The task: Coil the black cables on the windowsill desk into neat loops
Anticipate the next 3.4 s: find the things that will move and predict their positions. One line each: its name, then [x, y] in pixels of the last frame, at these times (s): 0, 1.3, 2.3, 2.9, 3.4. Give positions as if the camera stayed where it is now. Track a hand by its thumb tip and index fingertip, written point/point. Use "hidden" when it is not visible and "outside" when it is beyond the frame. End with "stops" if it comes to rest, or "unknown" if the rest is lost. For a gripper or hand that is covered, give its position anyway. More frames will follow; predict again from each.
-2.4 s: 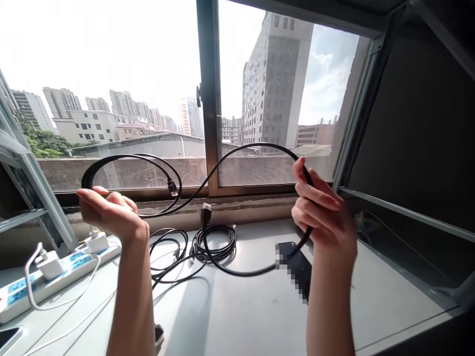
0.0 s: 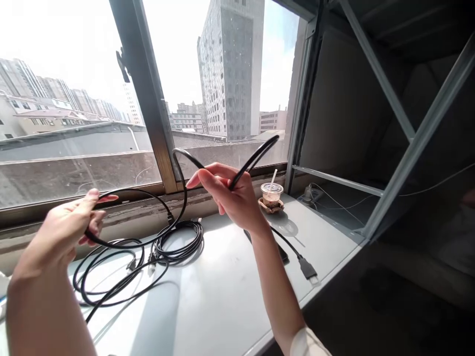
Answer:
black cable: [186, 193] [202, 226] [172, 214] [173, 200] [165, 209]
black cable: [110, 272] [100, 275] [121, 266] stops
left hand: [104, 183]/[91, 206] [89, 244]/[81, 238] [171, 180]/[171, 189] [168, 190]/[171, 191] [160, 184]/[169, 185]
right hand: [198, 172]/[190, 188] [191, 198]/[192, 206] [165, 192]/[153, 200] [173, 181]/[159, 175] [161, 199]/[135, 200]

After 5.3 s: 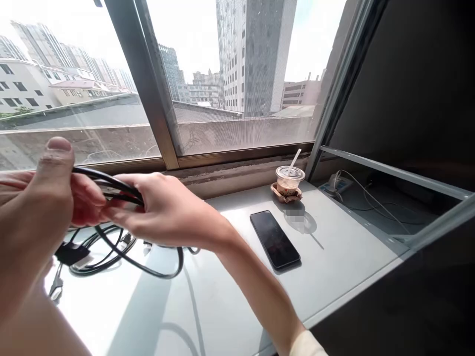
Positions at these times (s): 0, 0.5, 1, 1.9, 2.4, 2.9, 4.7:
black cable: [122, 220] [175, 188] [174, 212] [129, 179] [133, 168] [110, 189] [140, 191]
right hand: [104, 221]/[100, 218] [177, 160]/[167, 118] [168, 181]/[113, 139] unknown

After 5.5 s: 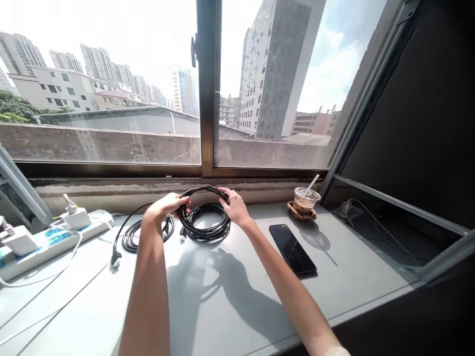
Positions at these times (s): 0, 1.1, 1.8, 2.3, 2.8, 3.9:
black cable: [204, 210] [206, 220] stops
black cable: [141, 232] [141, 234] [146, 231] [146, 211] [144, 176] [201, 167]
right hand: [222, 200]/[217, 189] [230, 208]/[228, 205] [253, 204]/[246, 201] [253, 203]/[246, 200] [249, 183]/[244, 183] [304, 147]/[276, 147]

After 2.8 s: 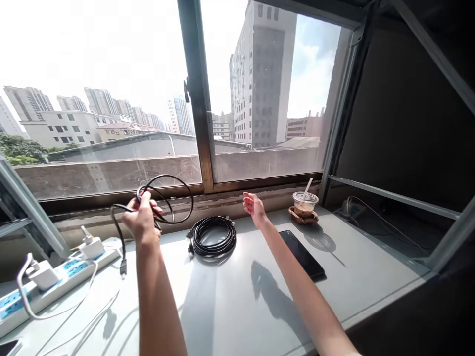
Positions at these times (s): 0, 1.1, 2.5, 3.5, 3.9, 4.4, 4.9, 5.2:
black cable: [160, 203] [202, 196] [180, 213] [202, 212] [212, 216] [202, 205] hidden hidden
left hand: [150, 191]/[151, 198] [130, 187]/[137, 200] unknown
right hand: [248, 195]/[243, 195] [285, 161]/[264, 162] [202, 201]/[212, 172] [221, 215]/[211, 198] [238, 189]/[238, 201] [222, 192]/[230, 203] [225, 181]/[226, 190] [222, 185]/[224, 196]

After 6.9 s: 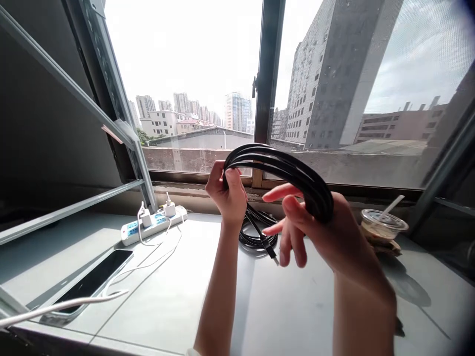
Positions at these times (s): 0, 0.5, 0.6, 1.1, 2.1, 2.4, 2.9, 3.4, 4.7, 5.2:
black cable: [275, 188] [262, 189] [257, 196] [250, 209] [257, 225] stops
left hand: [229, 170]/[239, 181] [249, 160]/[237, 182] [252, 165]/[234, 185] [257, 180]/[244, 191] [251, 217]/[248, 214] unknown
right hand: [285, 200]/[260, 198] [281, 177]/[283, 153] [270, 178]/[271, 160] [258, 184]/[259, 189] [265, 210]/[262, 206] [264, 210]/[262, 207] [284, 217]/[279, 213] [274, 223]/[274, 214] [273, 221]/[276, 213] [271, 224]/[277, 216]

